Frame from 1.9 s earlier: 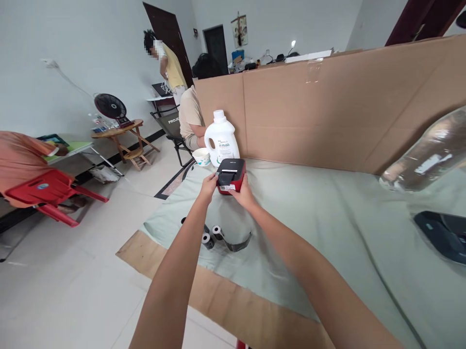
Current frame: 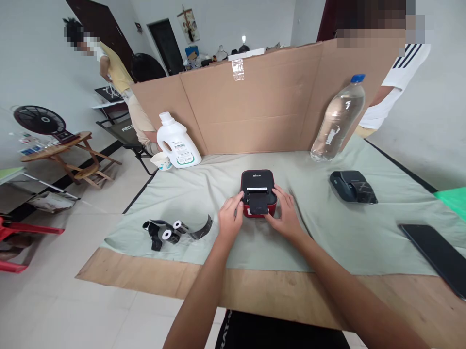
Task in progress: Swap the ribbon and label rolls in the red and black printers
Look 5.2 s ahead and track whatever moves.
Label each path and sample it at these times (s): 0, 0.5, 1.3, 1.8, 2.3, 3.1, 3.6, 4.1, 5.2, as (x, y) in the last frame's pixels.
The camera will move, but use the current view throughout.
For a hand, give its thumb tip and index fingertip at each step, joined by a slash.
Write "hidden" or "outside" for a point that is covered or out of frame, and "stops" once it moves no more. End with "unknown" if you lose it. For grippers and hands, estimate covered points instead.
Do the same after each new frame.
black roll with white core: (170, 236) (170, 236) (170, 236) (170, 236) (170, 236) (189, 207) (241, 207) (232, 195) (257, 195)
slim black roll with white core: hidden hidden hidden (196, 183) (179, 199) stops
left hand: (240, 202)/(244, 192) (247, 210)/(254, 198) (243, 210)/(251, 194) (239, 201)/(230, 187) (241, 201)/(228, 185) (212, 198)/(222, 198) (243, 215)/(237, 198) (237, 204)/(234, 202) (255, 206)/(260, 199)
right hand: (267, 209)/(271, 187) (267, 210)/(272, 185) (255, 190)/(254, 190) (189, 176)/(187, 172) (170, 200)/(168, 199) (196, 208)/(192, 208) (230, 194)/(235, 195) (237, 195)/(234, 189) (265, 171)/(264, 173)

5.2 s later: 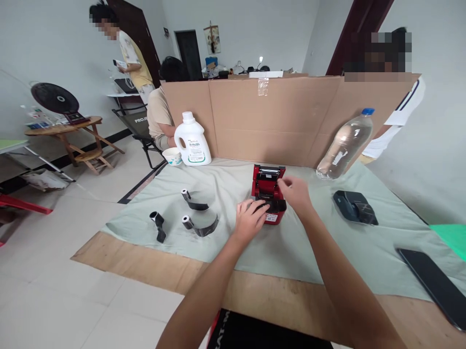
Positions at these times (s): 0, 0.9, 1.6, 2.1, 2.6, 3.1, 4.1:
left hand: (264, 211)/(269, 205) (260, 213)/(269, 211) (258, 192)/(256, 185) (257, 191)/(255, 186) (256, 193)/(255, 186) (256, 193)/(254, 185) (265, 198)/(264, 199)
right hand: (277, 179)/(275, 182) (283, 192)/(284, 182) (281, 195)/(281, 182) (281, 194)/(281, 185) (280, 196)/(281, 185) (281, 195)/(280, 186) (284, 198)/(280, 190)

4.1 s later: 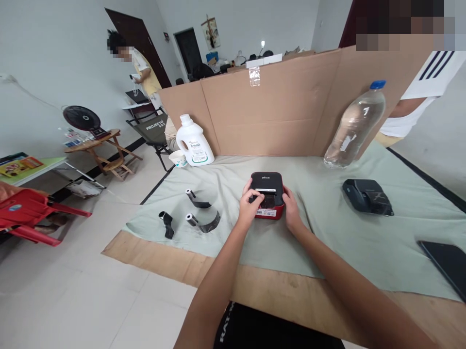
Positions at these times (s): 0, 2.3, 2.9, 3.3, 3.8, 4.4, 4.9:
red label printer with black lid: (267, 195) (198, 172) stops
black portable printer: (367, 197) (345, 193) (257, 199) (258, 202) (259, 205) stops
left hand: (262, 194)/(261, 194) (257, 212)/(262, 205) (247, 211)/(253, 192) (247, 212)/(254, 195) (245, 212)/(255, 198) (245, 212)/(254, 198) (248, 207)/(254, 197)
right hand: (283, 193)/(280, 184) (326, 197)/(358, 182) (252, 209)/(271, 187) (257, 204)/(273, 189) (270, 198)/(275, 187) (270, 198)/(275, 188) (277, 198)/(276, 191)

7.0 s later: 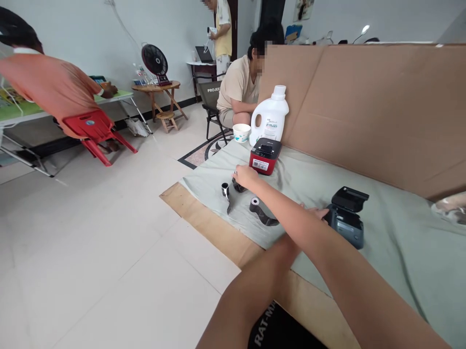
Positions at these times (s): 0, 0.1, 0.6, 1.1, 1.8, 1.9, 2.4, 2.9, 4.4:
black portable printer: (346, 221) (345, 222) (346, 224) (363, 225) (363, 225) (363, 225) (362, 227) (359, 226) (347, 231)
thin black ribbon roll: (226, 192) (226, 192) (224, 189) (324, 203) (336, 214) (353, 209) (346, 221) (345, 223) hidden
right hand: (233, 175)/(236, 174) (229, 177)/(233, 173) (227, 191)/(226, 186) (328, 206)/(319, 202) (363, 214)/(357, 219) (370, 211)/(357, 211) (348, 211)/(335, 207) (345, 214)/(339, 211) (348, 221)/(348, 214)

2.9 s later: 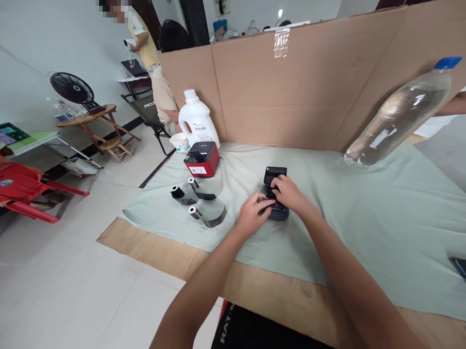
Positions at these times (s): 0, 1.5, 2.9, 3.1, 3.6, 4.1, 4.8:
red label printer with black lid: (202, 159) (202, 159) (202, 159) (202, 159) (202, 159) (215, 158) (292, 196)
black portable printer: (275, 199) (275, 204) (389, 196) (389, 195) (393, 196) stops
left hand: (270, 207)/(276, 202) (261, 202)/(271, 194) (276, 225)/(280, 210) (276, 224)/(281, 212) (182, 158)/(183, 155) (200, 155)/(202, 153) (278, 203)/(274, 190)
right hand: (275, 189)/(271, 188) (275, 196)/(278, 189) (376, 187)/(391, 180) (370, 185)/(389, 176) (215, 172)/(218, 156) (210, 172)/(225, 152) (292, 219)/(311, 195)

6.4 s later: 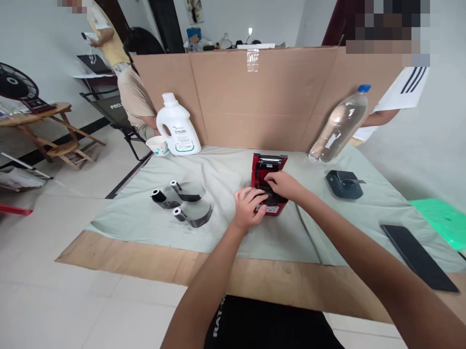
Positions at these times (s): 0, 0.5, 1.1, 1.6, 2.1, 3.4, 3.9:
black roll with white core: (268, 188) (267, 189) (195, 172) stops
black roll with white core and long tail: (179, 214) (179, 214) (179, 214) (181, 216) (242, 182) (268, 199) (267, 199)
left hand: (265, 205)/(268, 199) (243, 192)/(245, 182) (238, 184)/(241, 190) (243, 186)/(243, 185) (243, 187)/(240, 183) (268, 209)/(272, 206) (268, 209)/(272, 206)
right hand: (271, 184)/(266, 184) (264, 181)/(258, 180) (192, 170)/(187, 169) (177, 221)/(178, 217) (242, 178)/(243, 176) (306, 250)/(300, 258) unknown

